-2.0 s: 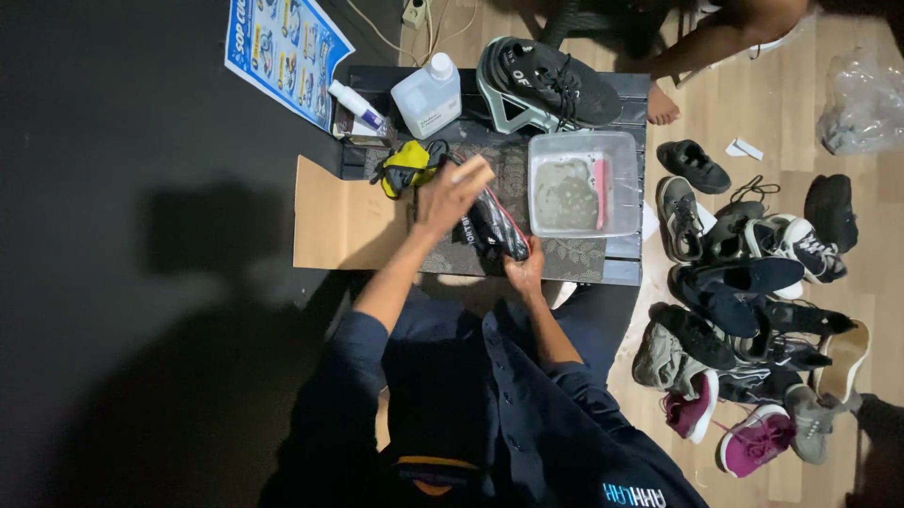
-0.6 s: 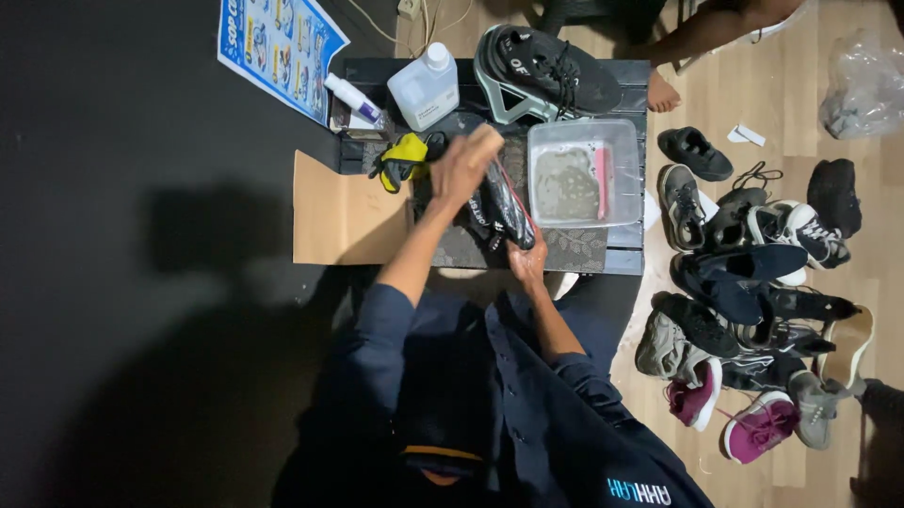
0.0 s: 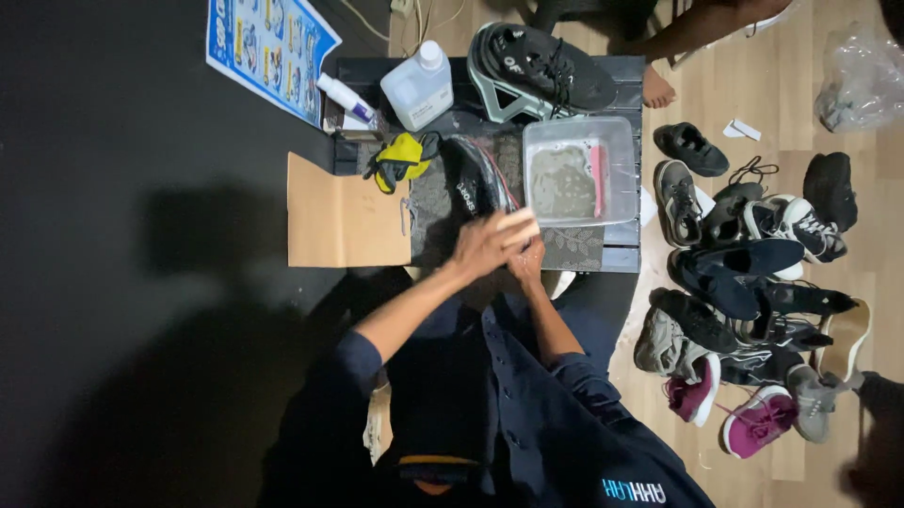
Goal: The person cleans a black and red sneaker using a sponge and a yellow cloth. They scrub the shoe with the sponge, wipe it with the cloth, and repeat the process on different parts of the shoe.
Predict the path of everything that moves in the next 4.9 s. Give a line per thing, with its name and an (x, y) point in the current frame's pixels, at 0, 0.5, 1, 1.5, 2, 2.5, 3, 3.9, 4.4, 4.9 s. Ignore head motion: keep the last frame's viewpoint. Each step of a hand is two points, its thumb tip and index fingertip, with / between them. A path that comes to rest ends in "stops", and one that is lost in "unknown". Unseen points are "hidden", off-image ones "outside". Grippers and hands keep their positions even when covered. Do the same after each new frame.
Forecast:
black and red sneaker: (482, 183) (489, 200) (492, 205) (477, 193) (481, 201) (472, 191) (480, 201) (475, 192) (485, 200) (483, 202)
tan block-shaped sponge brush: (516, 226) (476, 152) (481, 171) (521, 241) (443, 140) (509, 234) (449, 148) (513, 238) (463, 145) (454, 141)
left hand: (523, 242)/(533, 225) (483, 165)/(490, 153) (489, 185)/(498, 169) (529, 259)/(544, 245) (451, 140)/(442, 120) (515, 250)/(527, 241) (461, 157)/(458, 135) (518, 255)/(532, 246) (480, 156)/(479, 136) (461, 145)/(454, 123)

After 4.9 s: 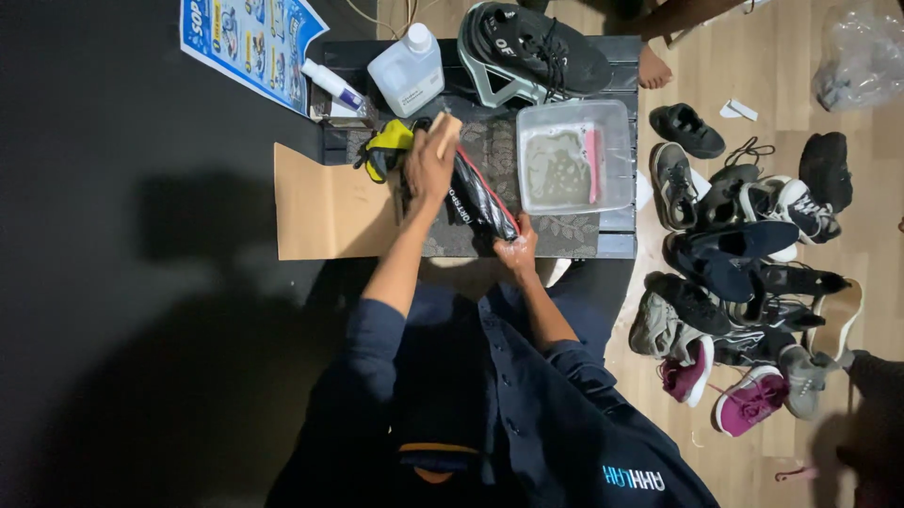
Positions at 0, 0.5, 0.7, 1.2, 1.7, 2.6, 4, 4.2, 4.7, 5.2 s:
black and red sneaker: (475, 193) (464, 182) (478, 201) (471, 187) (466, 176) (467, 165) (469, 171) (469, 176) (476, 183) (477, 185)
tan block-shaped sponge brush: (444, 133) (516, 244) (472, 176) (437, 136) (508, 227) (486, 185) (504, 217) (519, 235) (431, 125) (428, 148)
left hand: (451, 136)/(443, 114) (516, 250)/(532, 241) (481, 189)/(491, 182) (450, 142)/(441, 120) (509, 239)/(523, 219) (495, 199)/(506, 184) (512, 222)/(518, 206) (525, 249)/(540, 232) (444, 138)/(425, 122) (444, 150)/(432, 125)
right hand: (500, 234)/(512, 219) (494, 236)/(517, 212) (498, 232)/(513, 215) (499, 234)/(513, 215) (495, 229)/(512, 217) (499, 233)/(517, 217) (513, 215)/(515, 212) (512, 220)/(514, 209) (505, 226)/(516, 212) (504, 226)/(515, 211)

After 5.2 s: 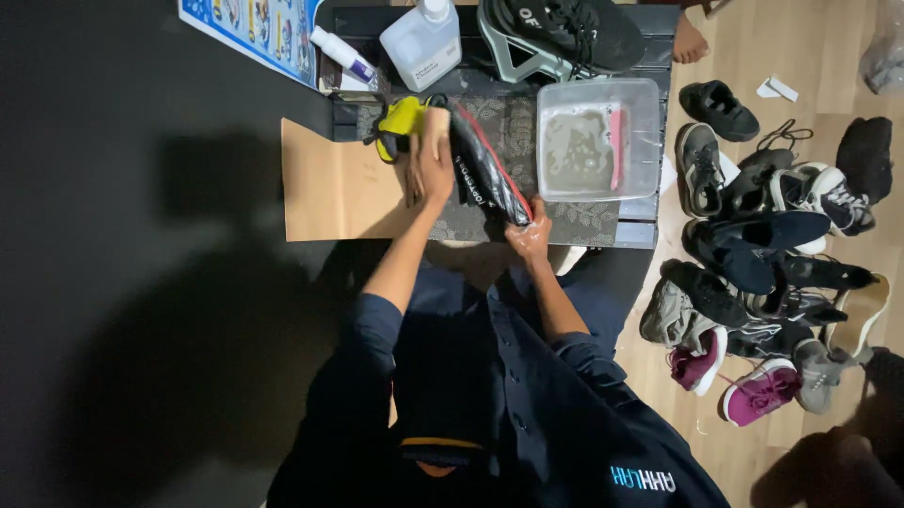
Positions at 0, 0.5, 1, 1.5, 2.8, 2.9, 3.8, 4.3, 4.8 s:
black and red sneaker: (486, 169) (478, 152) (485, 176) (481, 160) (480, 170) (486, 172) (477, 150) (482, 166) (487, 161)
tan block-shaped sponge brush: (435, 130) (516, 212) (460, 127) (480, 169) (430, 111) (452, 122) (499, 179) (421, 149) (424, 181)
left hand: (452, 133)/(439, 105) (517, 218)/(527, 193) (471, 142)/(477, 115) (490, 173)/(495, 152) (452, 111)/(441, 86) (466, 125)/(457, 107) (506, 190)/(516, 181) (432, 157)/(415, 125) (408, 132)/(388, 93)

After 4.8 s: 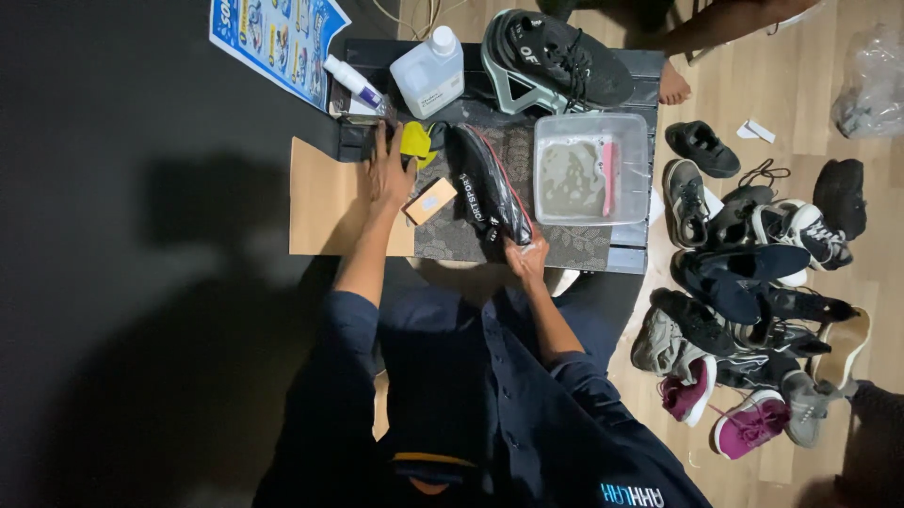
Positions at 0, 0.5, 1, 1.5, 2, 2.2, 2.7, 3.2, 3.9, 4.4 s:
black and red sneaker: (487, 186) (484, 187) (473, 173) (476, 173) (490, 203) (476, 182) (490, 204) (481, 189) (501, 202) (479, 184)
yellow and black cloth: (412, 144) (427, 133) (525, 179) (505, 218) (464, 154) (504, 222) (477, 163) (509, 238) (499, 159) (525, 235)
left hand: (413, 157)/(395, 120) (429, 149)/(423, 126) (526, 231)/(532, 220) (512, 191)/(495, 178) (484, 165)/(465, 144) (498, 226)/(503, 216) (483, 156)/(468, 140) (513, 253)/(515, 235) (501, 161)/(502, 149) (521, 244)/(532, 240)

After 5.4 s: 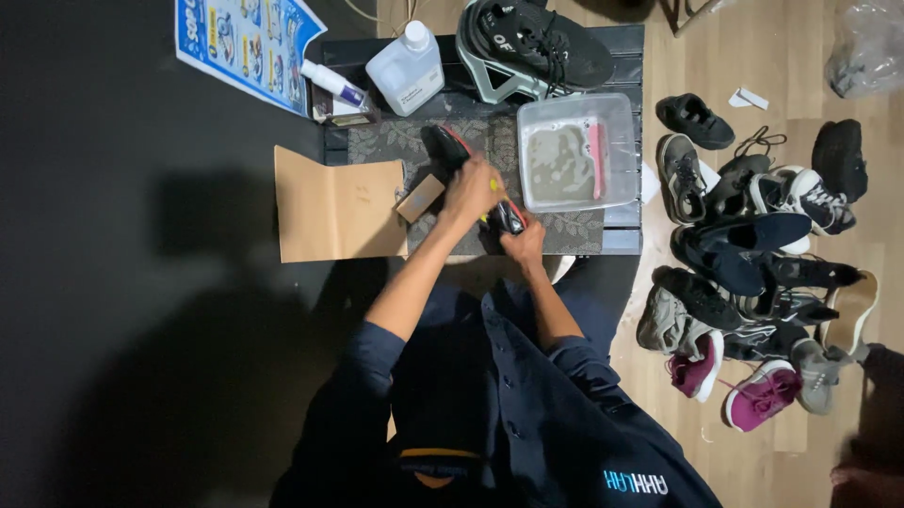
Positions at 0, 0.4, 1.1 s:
yellow and black cloth: (490, 186) (493, 197) (485, 206)
left hand: (504, 191)/(499, 186) (509, 203)/(499, 179) (492, 214)/(501, 199)

